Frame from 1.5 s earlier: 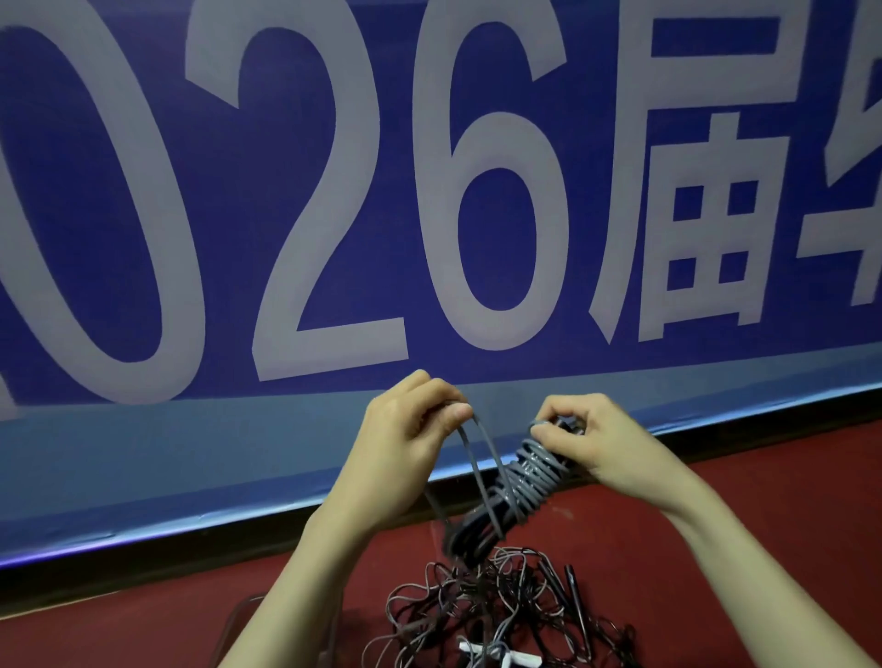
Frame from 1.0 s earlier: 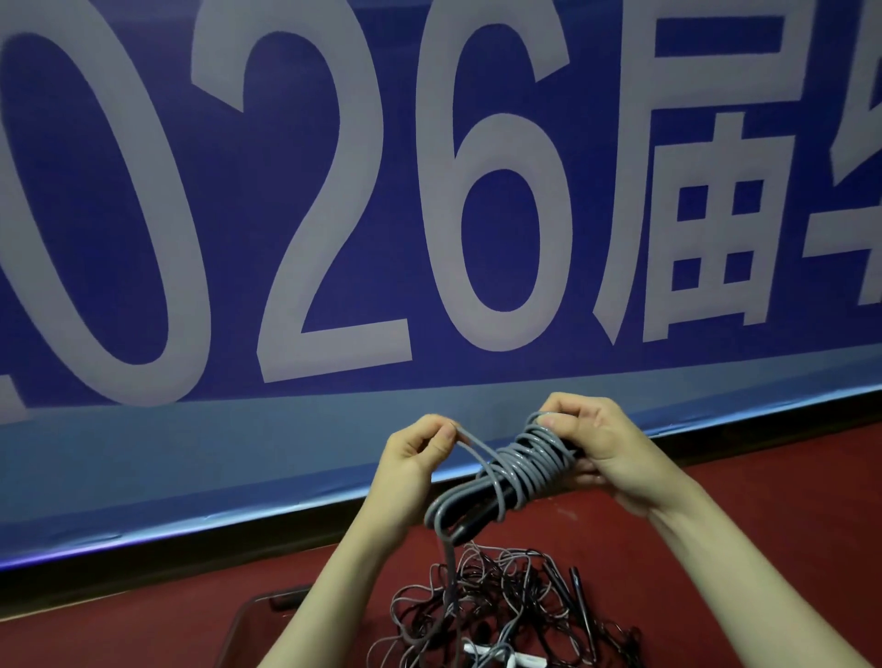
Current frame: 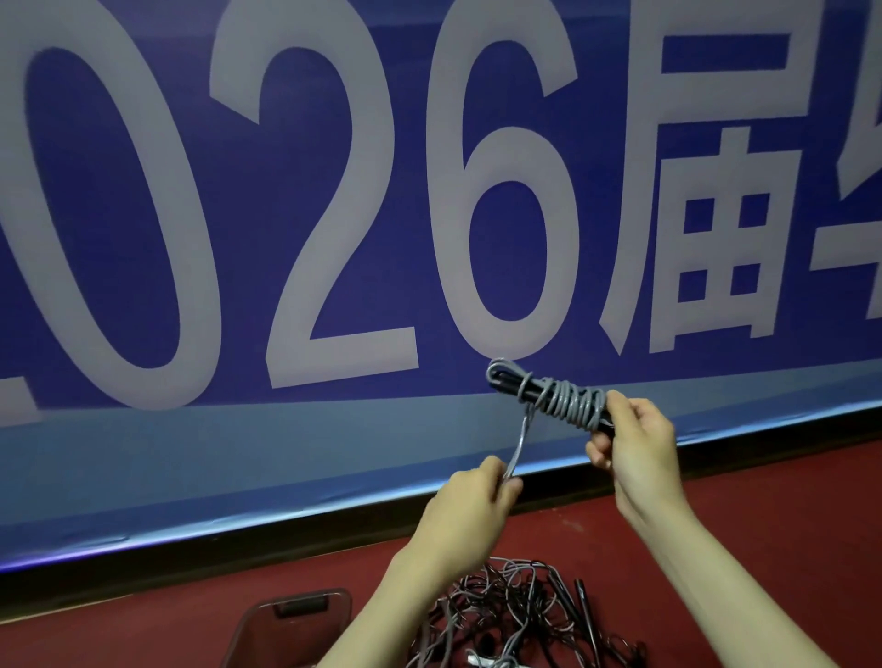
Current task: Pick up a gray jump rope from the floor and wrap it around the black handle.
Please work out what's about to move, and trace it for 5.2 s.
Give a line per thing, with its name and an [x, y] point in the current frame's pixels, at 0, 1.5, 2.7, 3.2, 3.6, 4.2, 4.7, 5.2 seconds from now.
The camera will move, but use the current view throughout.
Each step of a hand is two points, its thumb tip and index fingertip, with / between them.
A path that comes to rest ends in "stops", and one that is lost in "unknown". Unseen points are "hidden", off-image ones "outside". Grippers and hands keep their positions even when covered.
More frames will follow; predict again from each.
gray jump rope with black handles: [562, 401] [549, 486] [508, 426] [503, 399] [498, 414] [509, 425] [528, 447] [518, 452]
left hand: [518, 473]/[505, 494] [501, 450]/[451, 500] [466, 444]/[476, 458] [467, 387]/[478, 393] [475, 412]/[480, 416] [469, 398]/[500, 421] [492, 441]/[497, 430] [491, 442]/[496, 432]
right hand: [612, 394]/[606, 412] [559, 427]/[583, 439] [555, 390]/[552, 413] [556, 389]/[550, 404] [547, 399]/[548, 414] [549, 397]/[573, 420] [548, 412]/[542, 427] [522, 436]/[514, 427]

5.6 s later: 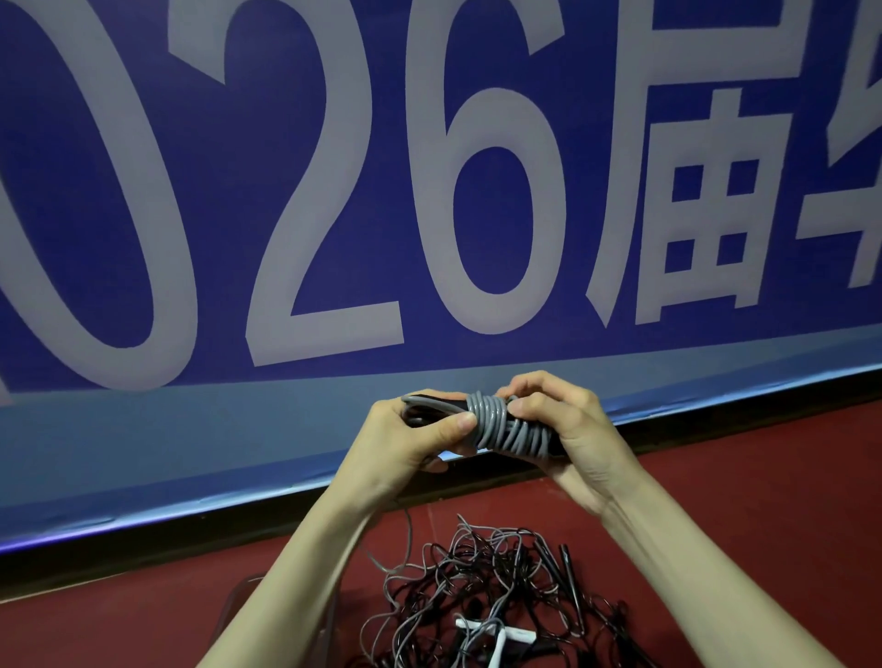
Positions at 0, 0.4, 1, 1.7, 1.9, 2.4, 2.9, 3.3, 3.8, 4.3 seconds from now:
gray jump rope with black handles: [493, 424] [487, 428] [491, 427] [520, 405] [522, 403] [523, 408] [508, 413] [509, 461] [502, 414] [510, 427]
left hand: [471, 418]/[476, 405] [465, 413]/[465, 411] [472, 409]/[471, 414] [489, 445]/[490, 458] [474, 431]/[479, 438] [434, 425]/[436, 434] [461, 430]/[457, 433] [477, 449]/[467, 445] [457, 405]/[465, 412] [479, 429]/[482, 423]
right hand: [507, 411]/[503, 402] [483, 425]/[477, 413] [495, 417]/[479, 399] [531, 392]/[526, 390] [534, 392]/[528, 390] [531, 392]/[523, 394] [516, 400]/[512, 394] [515, 448]/[506, 439] [514, 407]/[504, 399] [520, 379]/[528, 418]

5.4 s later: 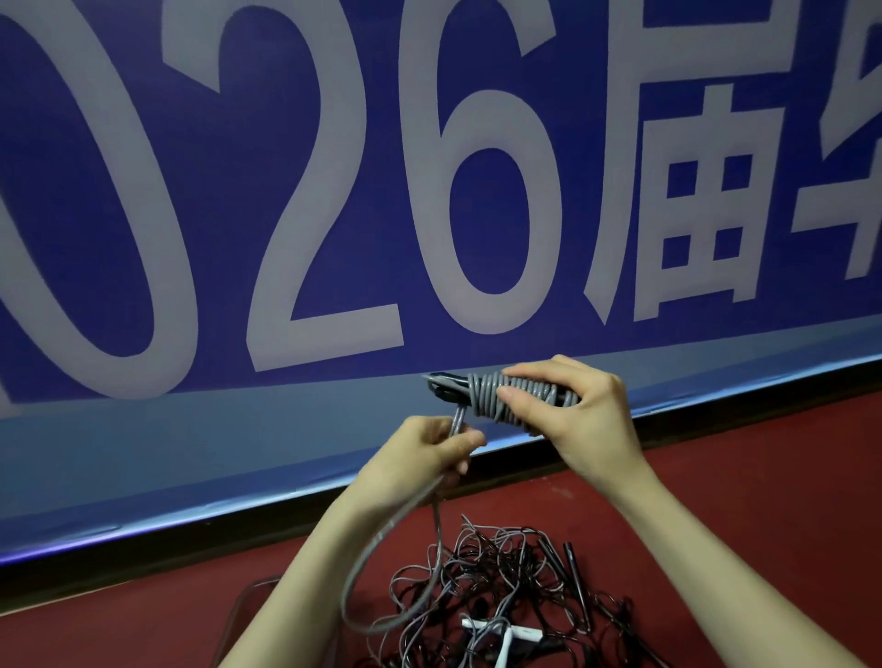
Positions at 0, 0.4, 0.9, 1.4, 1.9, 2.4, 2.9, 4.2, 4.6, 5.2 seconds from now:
gray jump rope with black handles: [499, 395] [496, 398] [503, 426] [488, 480] [507, 407] [548, 373] [563, 373] [511, 492] [532, 413] [519, 389]
left hand: [478, 429]/[476, 448] [463, 446]/[459, 444] [441, 432]/[464, 418] [433, 407]/[445, 425] [453, 415]/[458, 435] [465, 460]/[485, 480] [476, 401]/[478, 411] [467, 404]/[461, 414] [471, 393]/[469, 400] [454, 395]/[456, 392]
right hand: [501, 393]/[505, 376] [503, 385]/[508, 378] [510, 416]/[512, 410] [487, 456]/[488, 455] [519, 385]/[506, 392] [570, 352]/[565, 368] [581, 350]/[580, 361] [507, 456]/[506, 462] [544, 398]/[528, 405] [539, 364]/[529, 386]

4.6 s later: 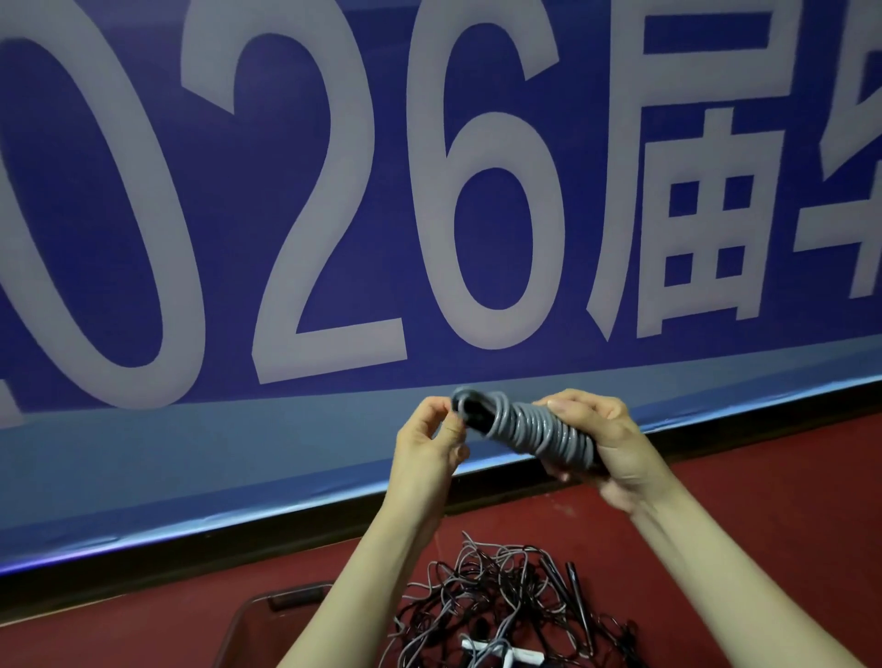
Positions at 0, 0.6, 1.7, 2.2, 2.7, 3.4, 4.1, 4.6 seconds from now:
gray jump rope with black handles: [532, 431] [520, 407] [508, 445] [505, 460] [495, 461] [480, 458] [484, 459] [496, 459]
left hand: [473, 410]/[470, 417] [455, 413]/[457, 410] [418, 392]/[424, 394] [419, 412]/[424, 411] [421, 407]/[423, 408] [412, 407]/[416, 392] [419, 416]/[431, 416] [437, 437]/[427, 437]
right hand: [543, 418]/[528, 424] [540, 382]/[530, 404] [494, 462]/[475, 392] [502, 479]/[459, 407] [486, 484]/[450, 412] [456, 475]/[445, 402] [462, 477]/[445, 407] [480, 479]/[453, 411]

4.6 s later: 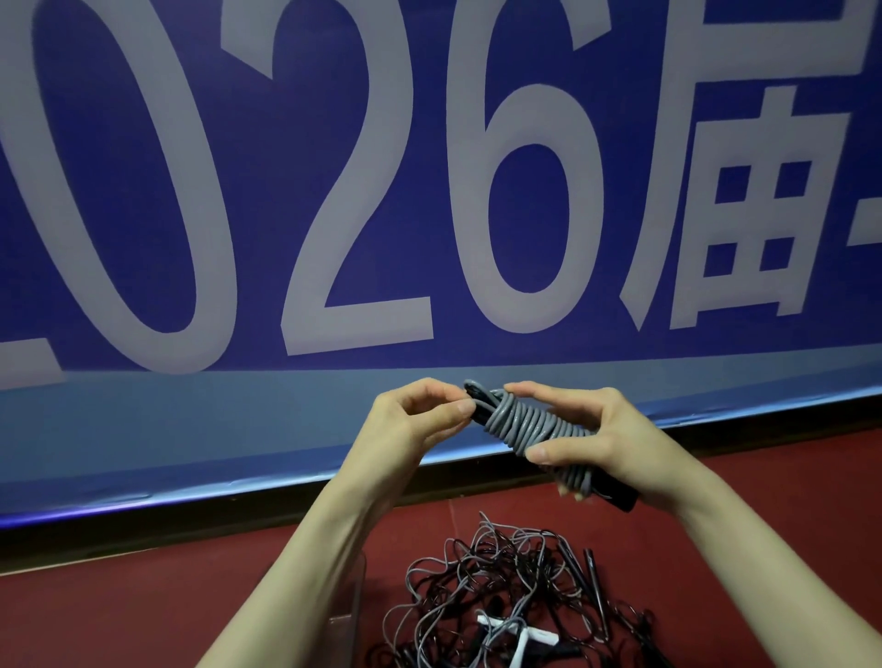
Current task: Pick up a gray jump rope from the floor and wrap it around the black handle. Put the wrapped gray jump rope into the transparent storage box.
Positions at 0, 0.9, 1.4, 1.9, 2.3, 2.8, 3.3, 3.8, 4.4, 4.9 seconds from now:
gray jump rope with black handles: [543, 438] [549, 432] [543, 443] [539, 469] [464, 440] [316, 537] outside outside outside outside
left hand: [482, 412]/[473, 412] [478, 389]/[466, 388] [441, 372]/[448, 394] [486, 411]/[486, 379] [433, 428]/[426, 407] [304, 545]/[302, 508] outside/[278, 662] outside outside [335, 630]/[334, 637]
right hand: [525, 457]/[499, 387] [539, 445]/[507, 379] [538, 455]/[501, 421] [524, 412]/[499, 427] [502, 459]/[492, 411] [352, 562]/[358, 523] outside/[313, 646] outside/[346, 624] outside/[341, 620] [433, 632]/[418, 613]

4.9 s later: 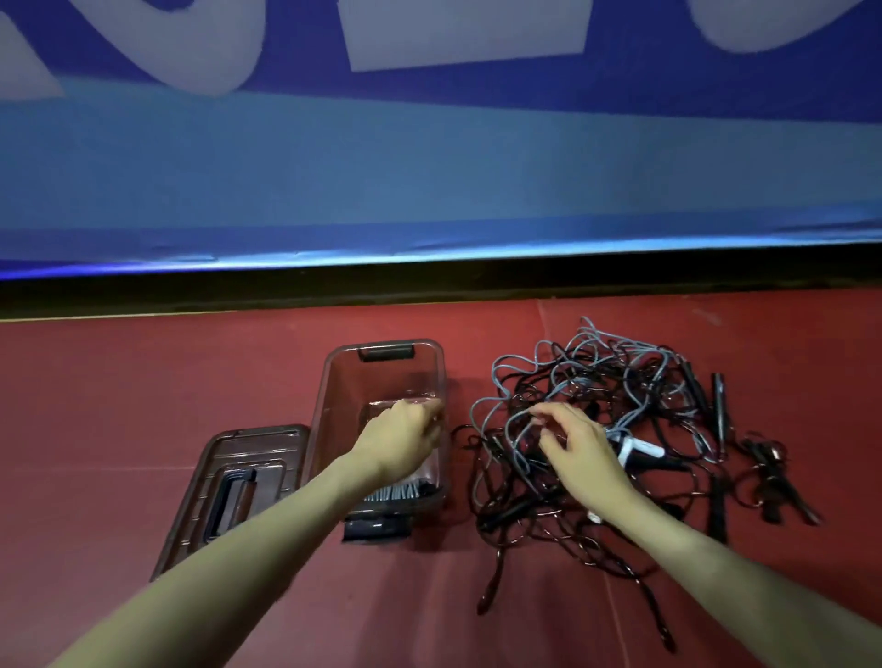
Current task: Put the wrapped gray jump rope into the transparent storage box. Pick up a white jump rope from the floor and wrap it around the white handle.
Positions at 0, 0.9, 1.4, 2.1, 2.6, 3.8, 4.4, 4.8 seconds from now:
jump rope with white handles: [624, 446] [624, 446] [619, 445] [533, 388] [522, 382] [755, 136] outside outside
left hand: [436, 420]/[434, 425] [615, 485]/[598, 476] [600, 491]/[593, 474] [490, 392]/[500, 404] [487, 384]/[497, 400] [585, 155]/[617, 178] outside unknown
right hand: [547, 438]/[529, 416] [724, 454]/[708, 444] [718, 438]/[704, 427] [638, 456]/[629, 437] [582, 403]/[575, 384] outside unknown

